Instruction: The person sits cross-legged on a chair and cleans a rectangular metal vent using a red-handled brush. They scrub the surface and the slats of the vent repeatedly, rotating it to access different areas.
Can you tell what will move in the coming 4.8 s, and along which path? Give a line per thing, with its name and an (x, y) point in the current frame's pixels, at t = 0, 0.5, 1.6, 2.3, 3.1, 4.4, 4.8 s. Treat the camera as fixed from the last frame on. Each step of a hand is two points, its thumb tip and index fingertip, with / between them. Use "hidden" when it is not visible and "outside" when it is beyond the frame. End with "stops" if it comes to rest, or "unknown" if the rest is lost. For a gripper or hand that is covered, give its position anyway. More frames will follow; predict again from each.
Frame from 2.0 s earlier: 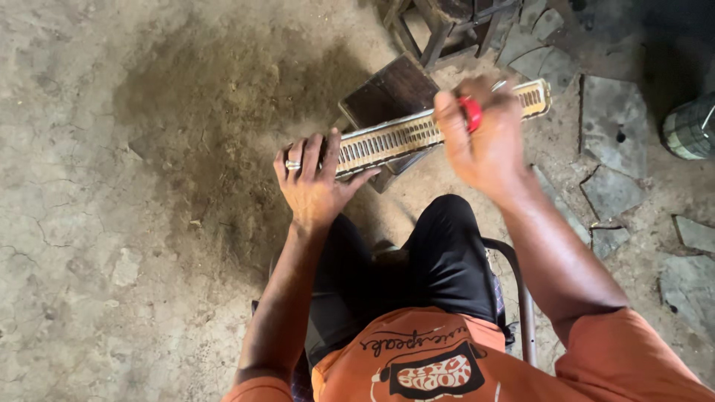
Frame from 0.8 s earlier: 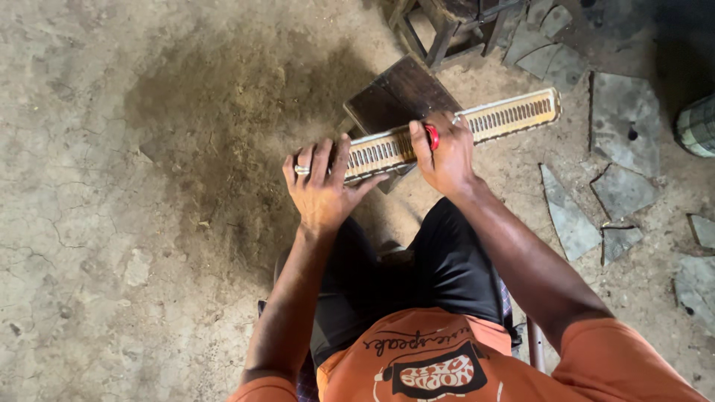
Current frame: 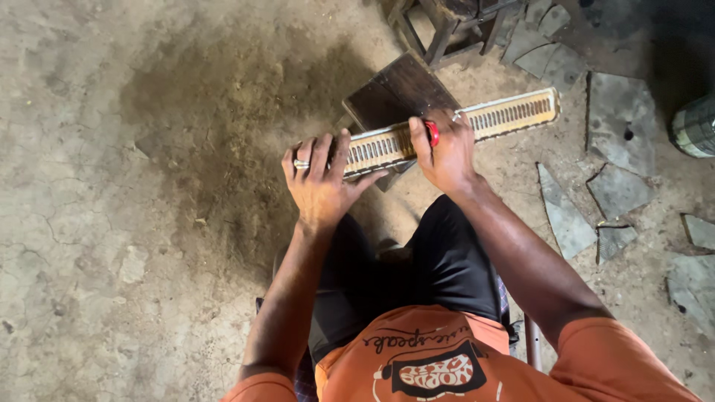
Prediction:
red-handled cleaning brush: (430, 134) (538, 101) (629, 95) (638, 93) (592, 105) (452, 125) (425, 132)
right hand: (415, 122)/(425, 132) (567, 67)/(525, 70) outside/(630, 76) outside/(645, 76) (636, 75)/(614, 50) (429, 104)/(440, 123) (404, 119)/(415, 127)

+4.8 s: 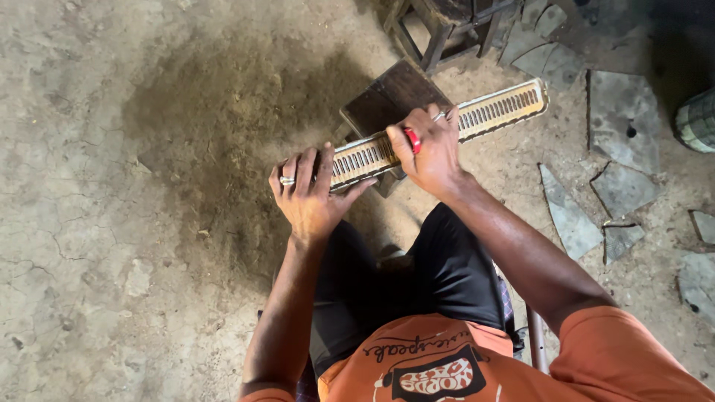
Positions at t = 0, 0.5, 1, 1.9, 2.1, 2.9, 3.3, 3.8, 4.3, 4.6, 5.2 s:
red-handled cleaning brush: (411, 141) (448, 138) (421, 152) (420, 146) (418, 143) (419, 148) (459, 122) (419, 149) (457, 123) (424, 142) (453, 129)
right hand: (390, 129)/(401, 136) (425, 116)/(431, 137) (402, 136)/(412, 145) (401, 132)/(411, 140) (399, 128)/(409, 140) (398, 137)/(409, 144) (434, 105)/(448, 124) (397, 135)/(411, 147) (430, 104)/(447, 124) (406, 124)/(423, 140) (427, 111)/(435, 132)

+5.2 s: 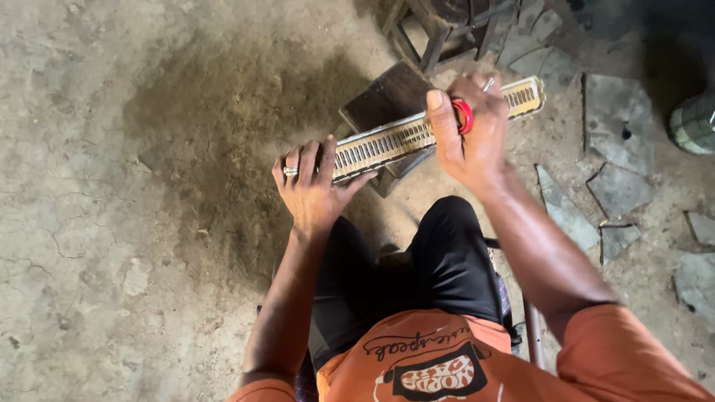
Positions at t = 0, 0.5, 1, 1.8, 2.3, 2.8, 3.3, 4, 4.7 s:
red-handled cleaning brush: (459, 117) (413, 130) (495, 97) (580, 54) (590, 60) (582, 64) (582, 66) (456, 104) (443, 117)
right hand: (434, 99)/(442, 121) (392, 116)/(409, 130) (486, 79)/(489, 74) (643, 7)/(603, 23) (655, 12)/(612, 31) (651, 11)/(587, 47) (654, 12)/(582, 54) (434, 85)/(426, 95) (414, 94)/(426, 119)

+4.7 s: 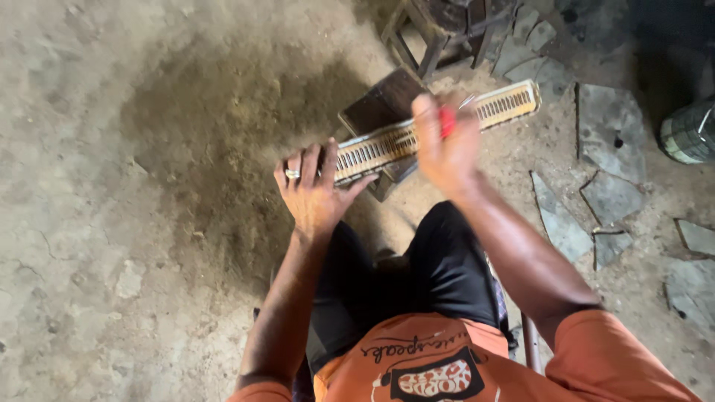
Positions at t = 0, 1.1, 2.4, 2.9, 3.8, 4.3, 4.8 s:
red-handled cleaning brush: (445, 124) (438, 120) (420, 144) (474, 111) (531, 86) (588, 84) (525, 102)
right hand: (417, 102)/(428, 126) (414, 104)/(433, 123) (401, 126)/(413, 142) (443, 89)/(451, 120) (552, 47)/(524, 63) (642, 28)/(634, 22) (551, 71)/(537, 69)

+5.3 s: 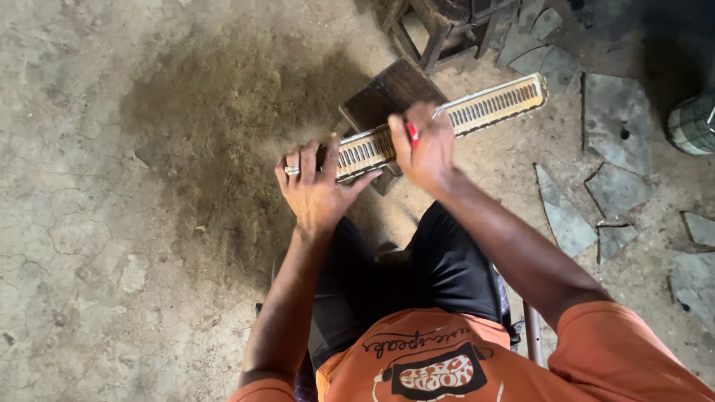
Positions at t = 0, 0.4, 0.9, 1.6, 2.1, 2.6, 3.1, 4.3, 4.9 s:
red-handled cleaning brush: (411, 135) (445, 125) (417, 139) (476, 112) (418, 133) (434, 134) (459, 120) (586, 102) (591, 108)
right hand: (401, 112)/(409, 126) (420, 100)/(427, 124) (399, 120)/(410, 131) (445, 89)/(447, 115) (401, 116)/(413, 134) (414, 116)/(429, 136) (432, 103)/(442, 115) (660, 45)/(617, 69) (657, 59)/(643, 66)

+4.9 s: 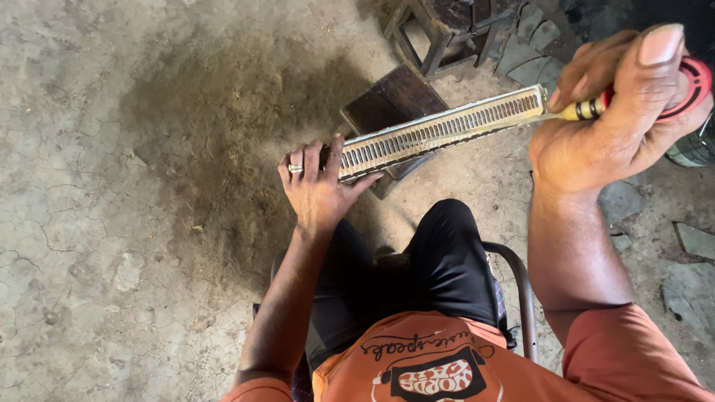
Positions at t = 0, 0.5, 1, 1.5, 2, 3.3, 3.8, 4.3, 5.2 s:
red-handled cleaning brush: (592, 108) (542, 108) (489, 103) (515, 94) (451, 119) (455, 126) (412, 147) (460, 136) (446, 136)
right hand: (657, 61)/(643, 67) (581, 73)/(575, 64) (476, 77)/(461, 101) (483, 56)/(467, 90) (431, 91)/(430, 113) (424, 108)/(429, 134) (394, 130)/(400, 138) (429, 113)/(442, 136) (420, 115)/(437, 140)

